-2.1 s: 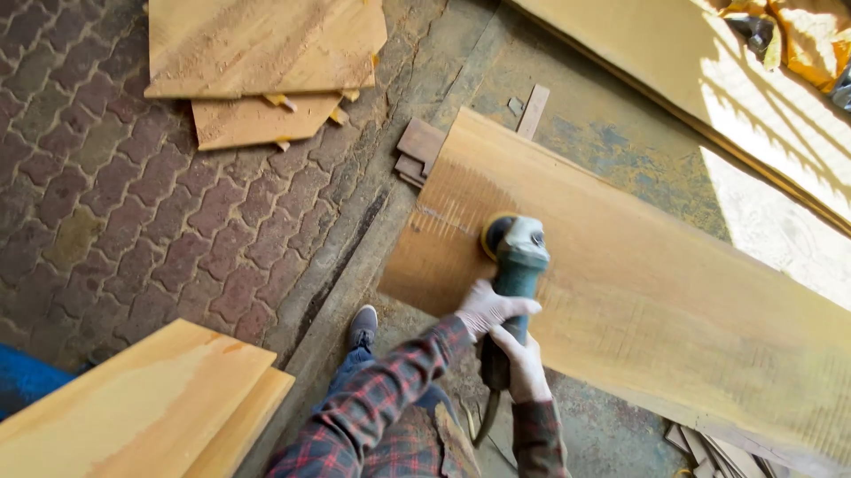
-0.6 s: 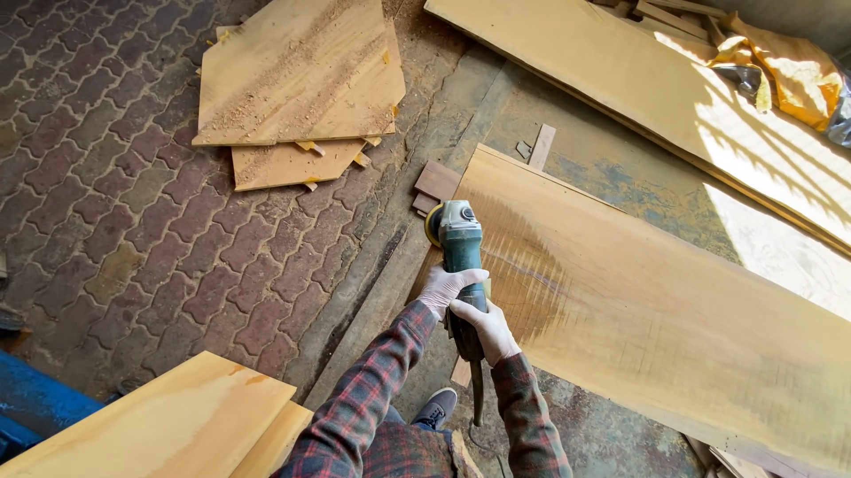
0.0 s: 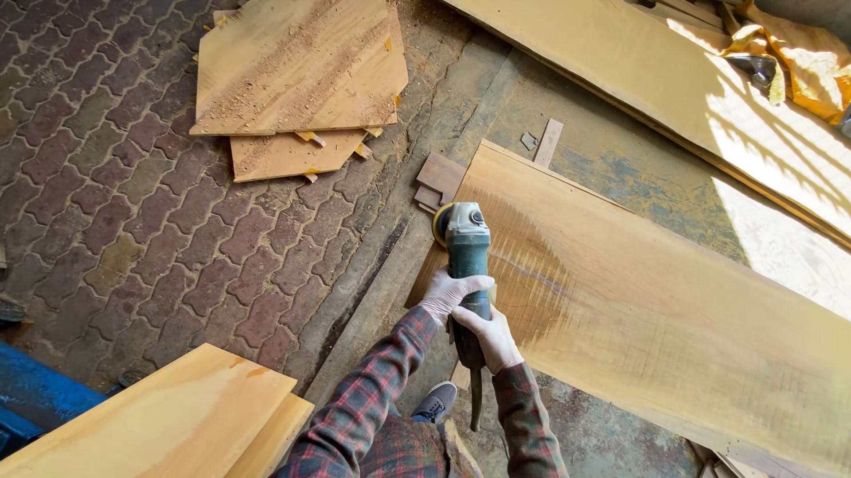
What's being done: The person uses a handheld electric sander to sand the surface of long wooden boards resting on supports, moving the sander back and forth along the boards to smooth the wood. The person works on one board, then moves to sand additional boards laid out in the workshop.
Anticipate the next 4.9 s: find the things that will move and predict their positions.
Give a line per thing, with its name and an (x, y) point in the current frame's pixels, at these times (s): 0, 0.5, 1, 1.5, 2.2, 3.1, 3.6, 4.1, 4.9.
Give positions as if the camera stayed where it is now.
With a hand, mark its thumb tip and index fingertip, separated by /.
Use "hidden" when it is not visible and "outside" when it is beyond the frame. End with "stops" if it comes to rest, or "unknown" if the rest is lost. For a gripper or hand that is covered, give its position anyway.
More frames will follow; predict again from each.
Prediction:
teal and silver electric disc sander: (468, 263) (575, 321) (572, 323) (476, 262) (461, 270) (512, 303) (522, 312) (624, 390) (450, 303)
left hand: (488, 281)/(480, 277) (589, 349)/(574, 335) (585, 352)/(572, 336) (495, 282)/(488, 278) (484, 292)/(477, 289) (528, 333)/(519, 325) (535, 337)/(527, 332) (633, 423)/(619, 402) (461, 322)/(456, 311)
right hand: (459, 310)/(456, 309) (551, 361)/(534, 367) (546, 363)/(532, 363) (465, 308)/(462, 311) (453, 323)/(453, 320) (493, 349)/(485, 350) (498, 359)/(494, 352) (586, 415)/(574, 407) (440, 362)/(444, 352)

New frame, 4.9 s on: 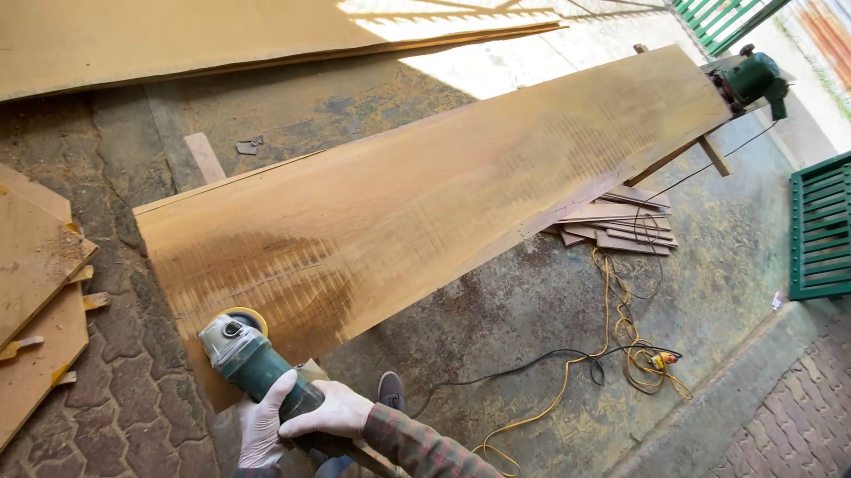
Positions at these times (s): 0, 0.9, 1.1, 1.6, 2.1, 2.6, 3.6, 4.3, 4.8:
teal and silver electric disc sander: (263, 373) (355, 329) (313, 356) (335, 338) (403, 315) (369, 357) (305, 377) (289, 363) (266, 361)
left hand: (291, 374)/(284, 367) (380, 341)/(374, 338) (341, 365)/(336, 358) (362, 348)/(354, 343) (426, 334)/(413, 324) (395, 368)/(385, 362) (332, 381)/(322, 376) (319, 367)/(315, 362) (295, 356)/(289, 353)
right hand: (290, 429)/(298, 412) (371, 377)/(369, 373) (335, 406)/(336, 397) (354, 395)/(353, 386) (412, 365)/(408, 362) (394, 417)/(391, 405) (339, 430)/(337, 414) (323, 410)/(322, 396) (309, 395)/(312, 387)

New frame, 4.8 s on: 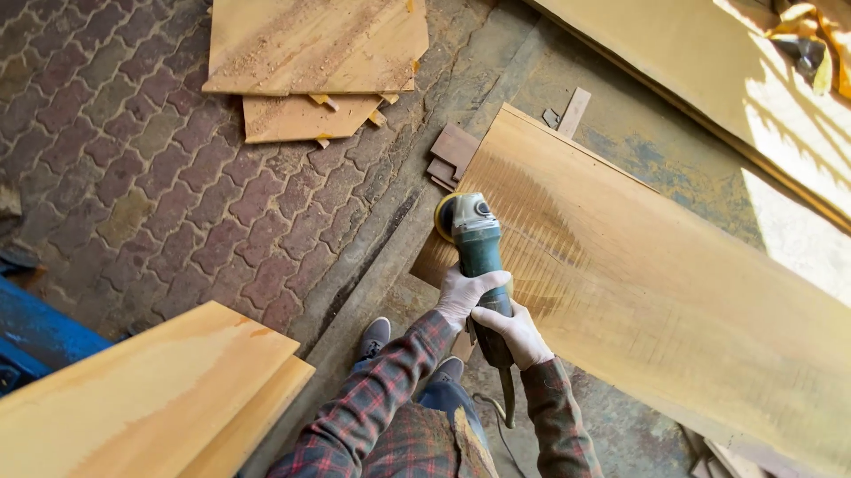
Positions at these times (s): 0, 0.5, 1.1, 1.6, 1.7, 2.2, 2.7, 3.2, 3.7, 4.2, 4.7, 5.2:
teal and silver electric disc sander: (480, 256) (457, 308) (449, 344) (611, 322) (621, 333) (553, 312) (605, 347) (598, 338) (557, 311) (543, 301) (624, 369) (592, 337)
left hand: (503, 276)/(495, 269) (486, 323)/(479, 312) (481, 361)/(472, 349) (630, 355)/(609, 337) (641, 368)/(618, 349) (569, 343)/(558, 330) (617, 376)/(603, 359) (609, 372)/(595, 353) (571, 338)/(561, 326) (558, 330)/(549, 322) (635, 400)/(620, 378) (606, 367)/(593, 347)
right hand: (479, 309)/(477, 305) (478, 371)/(476, 353) (475, 405)/(477, 388) (586, 378)/(573, 376) (595, 383)/(580, 376) (530, 364)/(522, 361) (566, 385)/(558, 382) (568, 377)/(557, 371) (533, 359)/(529, 352) (521, 347)/(517, 341) (585, 400)/(570, 396) (563, 377)/(553, 372)

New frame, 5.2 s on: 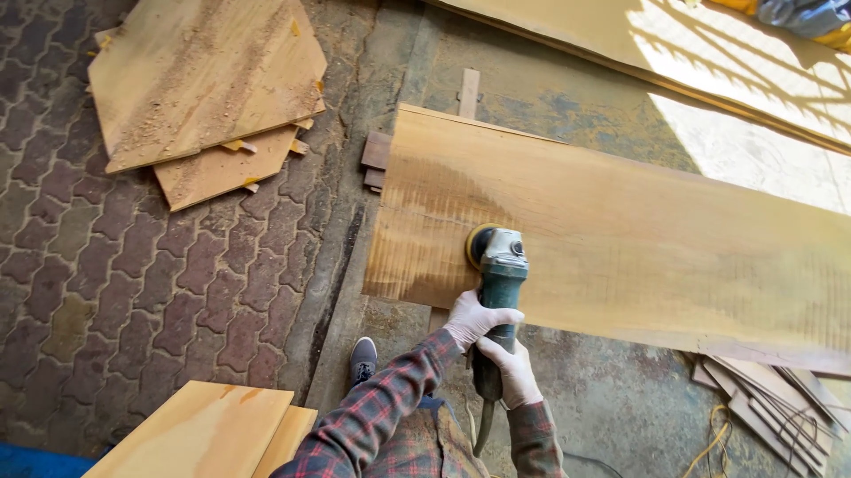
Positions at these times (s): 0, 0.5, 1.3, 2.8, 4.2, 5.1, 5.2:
teal and silver electric disc sander: (500, 291) (417, 273) (406, 275) (452, 306) (471, 330) (444, 340) (431, 336)
left hand: (517, 315)/(506, 299) (438, 292)/(432, 285) (430, 293)/(425, 285) (468, 324)/(462, 314) (491, 357)/(481, 339) (467, 366)/(457, 345) (455, 357)/(444, 339)
right hand: (484, 339)/(478, 338) (414, 328)/(416, 319) (408, 331)/(411, 318) (439, 359)/(440, 350) (462, 384)/(459, 378) (439, 399)/(442, 383) (430, 396)/(431, 380)

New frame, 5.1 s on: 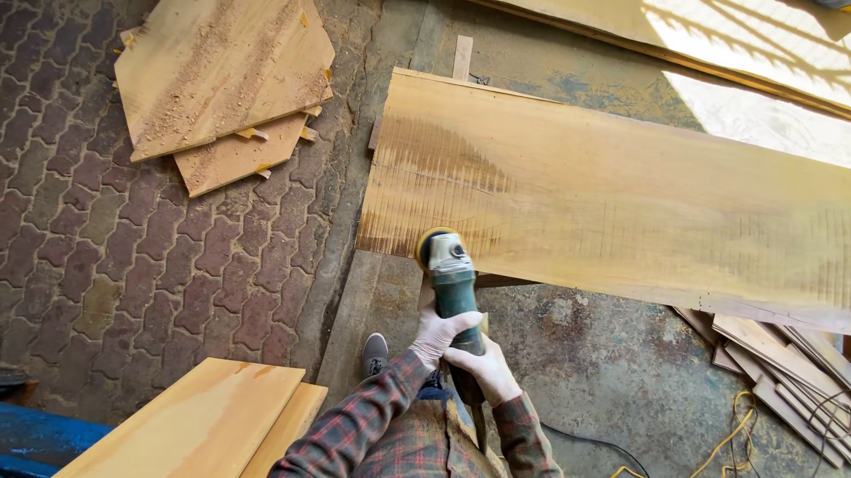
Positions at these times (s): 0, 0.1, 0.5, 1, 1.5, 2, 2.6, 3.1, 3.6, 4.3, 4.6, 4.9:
teal and silver electric disc sander: (455, 295) (442, 290) (503, 287) (500, 290) (481, 301) (448, 272) (529, 278) (432, 253) (506, 255) (415, 236) (455, 236) (518, 248)
left hand: (477, 316)/(468, 300) (465, 308)/(455, 294) (518, 310)/(509, 297) (517, 313)/(507, 300) (501, 323)/(493, 313) (470, 291)/(461, 281) (544, 303)/(531, 286) (452, 271)/(446, 265) (523, 273)/(514, 264) (435, 253)/(428, 248) (473, 253)/(466, 249) (534, 270)/(522, 260)
right hand: (450, 350)/(453, 339) (441, 347)/(443, 335) (488, 336)/(483, 333) (483, 343)/(482, 338) (469, 358)/(470, 349) (444, 325)/(445, 317) (511, 324)/(503, 324) (429, 303)/(432, 298) (490, 304)/(487, 304) (414, 285)/(416, 283) (447, 289)/(446, 288) (502, 294)/(496, 296)

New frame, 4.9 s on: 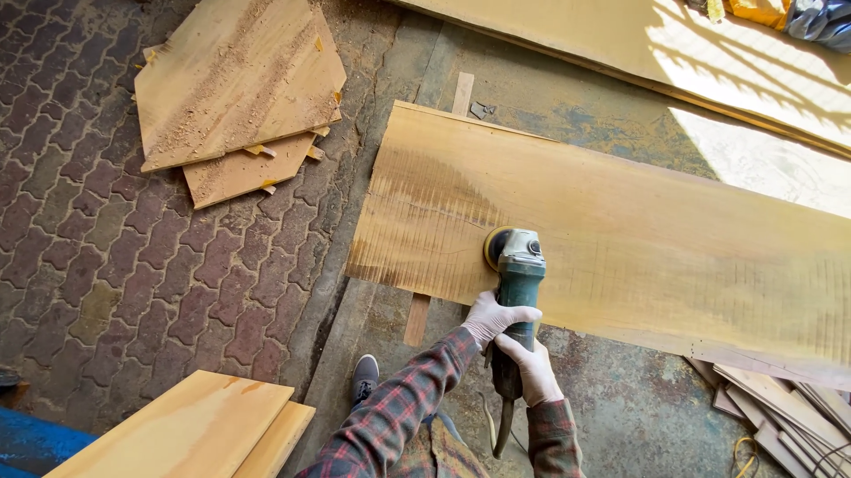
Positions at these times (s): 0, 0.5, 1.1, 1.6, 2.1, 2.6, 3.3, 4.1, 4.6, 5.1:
teal and silver electric disc sander: (519, 289) (435, 293) (529, 326) (463, 335) (443, 340) (420, 328) (411, 301) (395, 267) (366, 281) (385, 301)
left hand: (534, 314)/(523, 302) (452, 312)/(447, 305) (544, 353)/(533, 335) (479, 360)/(470, 332) (456, 364)/(453, 350) (439, 349)/(435, 335) (429, 315)/(424, 305) (416, 269)/(413, 267) (387, 274)/(388, 273) (406, 287)/(403, 286)
right hand: (501, 337)/(496, 337) (430, 347)/(431, 339) (509, 376)/(505, 371) (452, 389)/(453, 382) (427, 397)/(431, 385) (415, 384)/(421, 371) (411, 356)/(416, 347) (426, 313)/(432, 310) (412, 310)/(416, 301) (437, 320)/(440, 313)

